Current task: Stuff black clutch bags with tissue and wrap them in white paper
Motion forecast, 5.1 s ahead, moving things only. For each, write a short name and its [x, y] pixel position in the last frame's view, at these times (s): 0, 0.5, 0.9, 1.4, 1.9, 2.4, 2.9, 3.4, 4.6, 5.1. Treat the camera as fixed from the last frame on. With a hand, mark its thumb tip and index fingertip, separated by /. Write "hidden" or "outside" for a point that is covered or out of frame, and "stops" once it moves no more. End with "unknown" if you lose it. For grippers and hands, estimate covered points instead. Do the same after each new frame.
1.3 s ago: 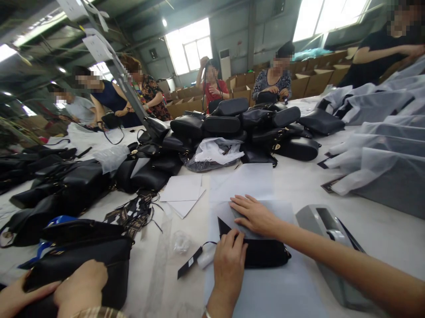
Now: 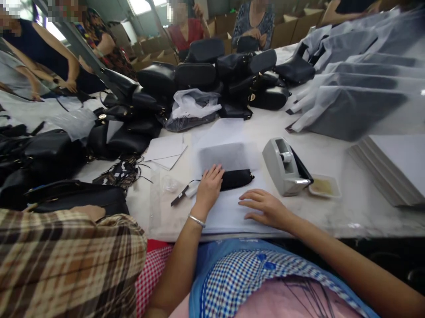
large white wrapping paper sheet: [231, 185] [231, 192] [230, 186] [224, 166] [225, 164] [224, 162] [225, 161] [227, 163] stops
left hand: [220, 179]/[225, 170] [222, 180]/[226, 170] [225, 174]/[226, 171] [217, 171]/[224, 171] [213, 169]/[218, 168] [215, 161]/[215, 151] [225, 168]/[228, 162] stops
right hand: [245, 213]/[238, 202] [246, 214]/[245, 215] [241, 179]/[240, 182] [233, 170]/[231, 161] [239, 164]/[235, 164] [236, 157]/[237, 159] [236, 154]/[238, 151] [303, 162]/[302, 164] [304, 190]/[300, 196] [268, 162]/[261, 166]

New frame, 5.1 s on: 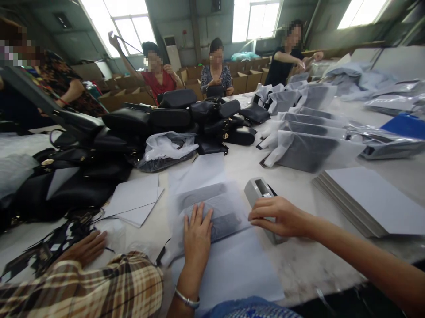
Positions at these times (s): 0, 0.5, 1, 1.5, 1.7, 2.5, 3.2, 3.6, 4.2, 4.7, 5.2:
black clutch bag: [209, 215] [211, 215] [209, 213] [209, 211] [210, 212] [208, 213] [209, 217] [209, 217] [207, 215] [205, 214] [196, 177]
large white wrapping paper sheet: [211, 215] [212, 215] [210, 213] [211, 212] [212, 212] [209, 213] [209, 217] [209, 215] [208, 215] [206, 214] [195, 179]
left hand: [208, 223]/[212, 210] [207, 222]/[212, 210] [208, 222]/[212, 210] [209, 222]/[211, 210] [209, 223]/[211, 210] [201, 218]/[203, 203] [184, 211]/[185, 196] [185, 212]/[184, 197] [204, 208]/[202, 194] [203, 206]/[198, 191] [177, 202]/[165, 190]
right hand: [256, 221]/[249, 223] [216, 200]/[219, 195] [259, 184]/[257, 178] [283, 215]/[281, 218] [297, 223]/[293, 221] [304, 244]/[294, 239] [195, 210]/[199, 206] [193, 209]/[198, 193] [224, 234]/[213, 221] [228, 227]/[211, 221] [211, 183]/[200, 168]

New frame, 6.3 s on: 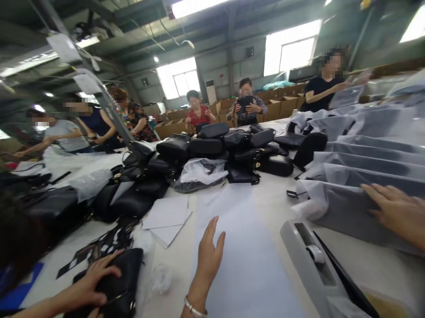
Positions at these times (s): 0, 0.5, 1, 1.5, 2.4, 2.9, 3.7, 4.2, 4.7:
black clutch bag: [355, 215] [362, 224] stops
large white wrapping paper sheet: [349, 212] [357, 221] stops
black clutch bag with gold zipper: [245, 156] [245, 156] [247, 158] [250, 159] [226, 315] [223, 311] [224, 309] [240, 257] [247, 252]
left hand: [224, 233]/[219, 217] [236, 182]/[236, 179] [249, 197]/[252, 193] [246, 195]/[241, 186] outside outside outside [201, 216]/[206, 206] [197, 193]/[198, 189]
right hand: [376, 206]/[365, 187] [293, 200]/[288, 188] unknown

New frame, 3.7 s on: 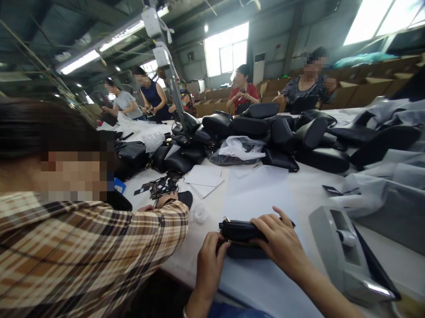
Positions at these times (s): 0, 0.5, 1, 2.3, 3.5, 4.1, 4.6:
black clutch bag with gold zipper: [247, 239] [267, 212] [273, 212] stops
small white tissue piece: hidden hidden [238, 156] [267, 249] [253, 235] [250, 230] [246, 233]
left hand: [226, 242]/[227, 242] [234, 182]/[240, 175] [234, 163]/[235, 160] [249, 223]/[245, 219] [241, 225]/[237, 219] [249, 229]/[247, 225] [249, 229]/[249, 236]
right hand: [256, 236]/[252, 226] [279, 217]/[272, 198] [303, 228]/[295, 212] unknown

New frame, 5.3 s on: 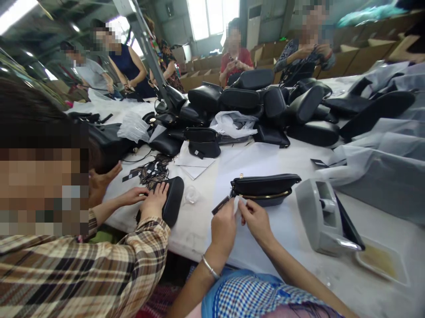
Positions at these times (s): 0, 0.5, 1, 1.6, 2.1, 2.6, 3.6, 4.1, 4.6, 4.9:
small white tissue piece: [238, 206] [239, 201] [239, 217] stops
left hand: [237, 210]/[239, 199] [234, 216]/[235, 195] [241, 212]/[244, 214] [244, 210]/[241, 211] [245, 212]/[240, 210] [244, 212]/[238, 208] [244, 213]/[239, 209] [245, 211]/[242, 210] stops
right hand: [239, 202]/[243, 213] [240, 204]/[238, 211] [242, 202]/[242, 214] [363, 221]/[363, 212] [342, 219]/[337, 221] [367, 251]/[361, 246] [355, 259]/[346, 257] [313, 251]/[310, 252] [244, 204]/[245, 210] [248, 206]/[246, 211]

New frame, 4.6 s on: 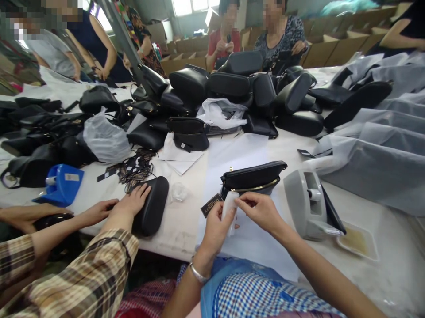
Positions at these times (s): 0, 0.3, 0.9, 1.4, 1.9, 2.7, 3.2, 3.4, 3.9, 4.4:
left hand: [235, 208]/[233, 208] [234, 209]/[233, 208] [237, 210]/[237, 209] [237, 210]/[238, 208] [238, 211]/[237, 210] [240, 210]/[237, 209] [237, 213]/[237, 215] [236, 224]/[237, 225] [239, 221]/[236, 214] [238, 220]/[236, 214]
right hand: [235, 201]/[237, 206] [239, 203]/[237, 207] [239, 203]/[234, 199] [239, 203]/[233, 198] [236, 204]/[230, 204] [242, 219]/[239, 216] [234, 235]/[235, 238] [234, 235]/[235, 240] [338, 219]/[334, 216] [359, 240]/[350, 236]

